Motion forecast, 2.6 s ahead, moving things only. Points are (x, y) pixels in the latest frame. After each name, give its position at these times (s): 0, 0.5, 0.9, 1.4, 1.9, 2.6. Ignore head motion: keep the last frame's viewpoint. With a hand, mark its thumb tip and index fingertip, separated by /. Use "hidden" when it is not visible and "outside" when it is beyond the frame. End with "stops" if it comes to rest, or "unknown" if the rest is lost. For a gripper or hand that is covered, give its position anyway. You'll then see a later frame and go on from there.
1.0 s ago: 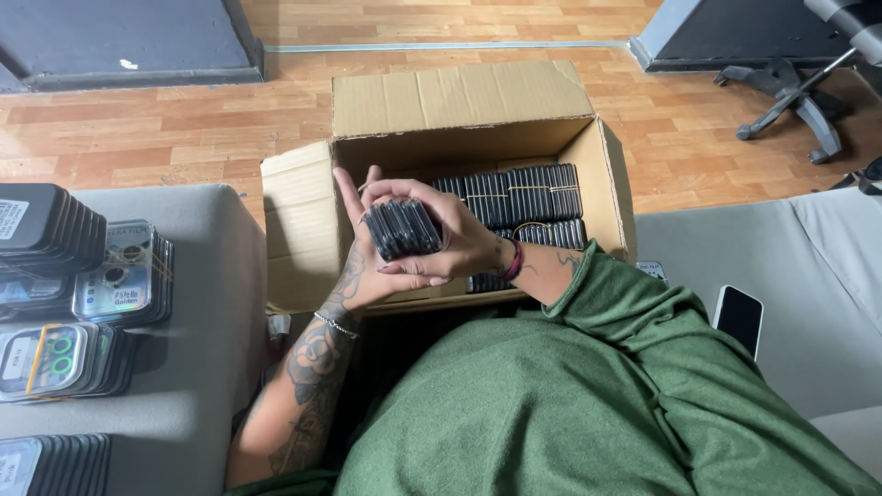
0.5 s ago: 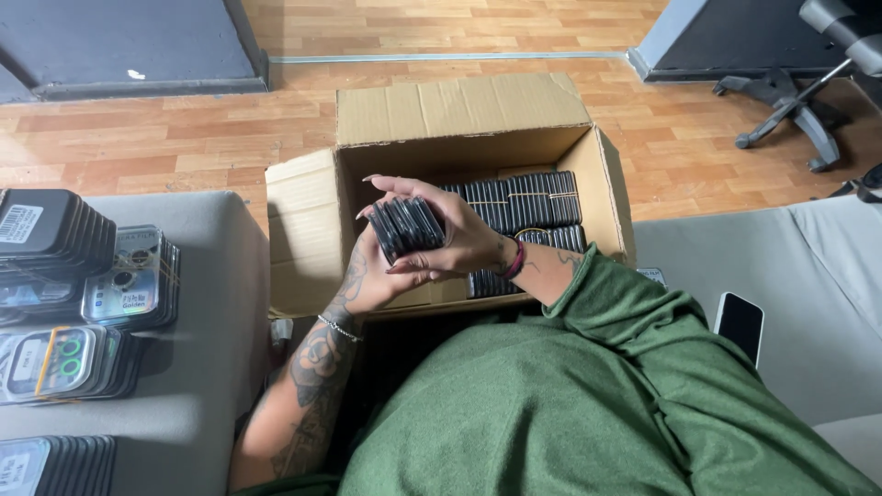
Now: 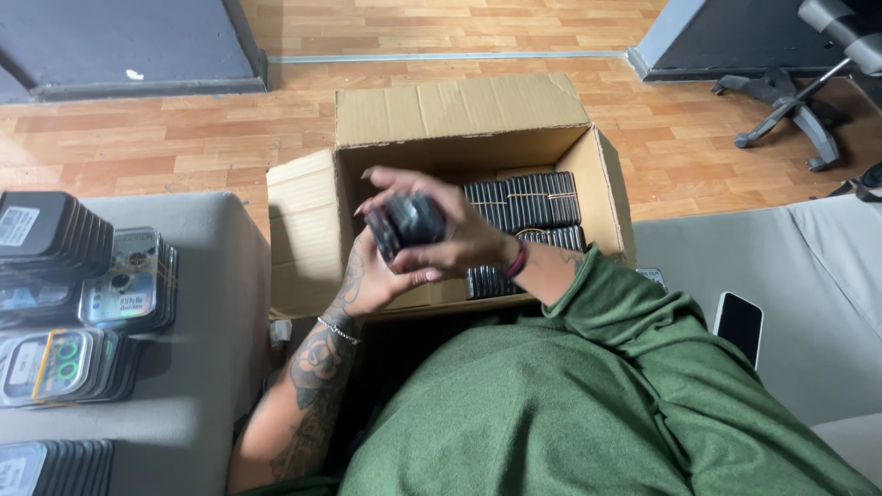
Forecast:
left hand: (444, 270)/(403, 193) (411, 257)/(418, 208) (433, 269)/(408, 214) (427, 259)/(394, 197) (422, 252)/(399, 204) (433, 260)/(400, 208)
right hand: (396, 257)/(382, 162) (397, 257)/(381, 166) (392, 268)/(374, 181) (393, 234)/(375, 164) (411, 218)/(392, 147) (408, 207)/(384, 148)

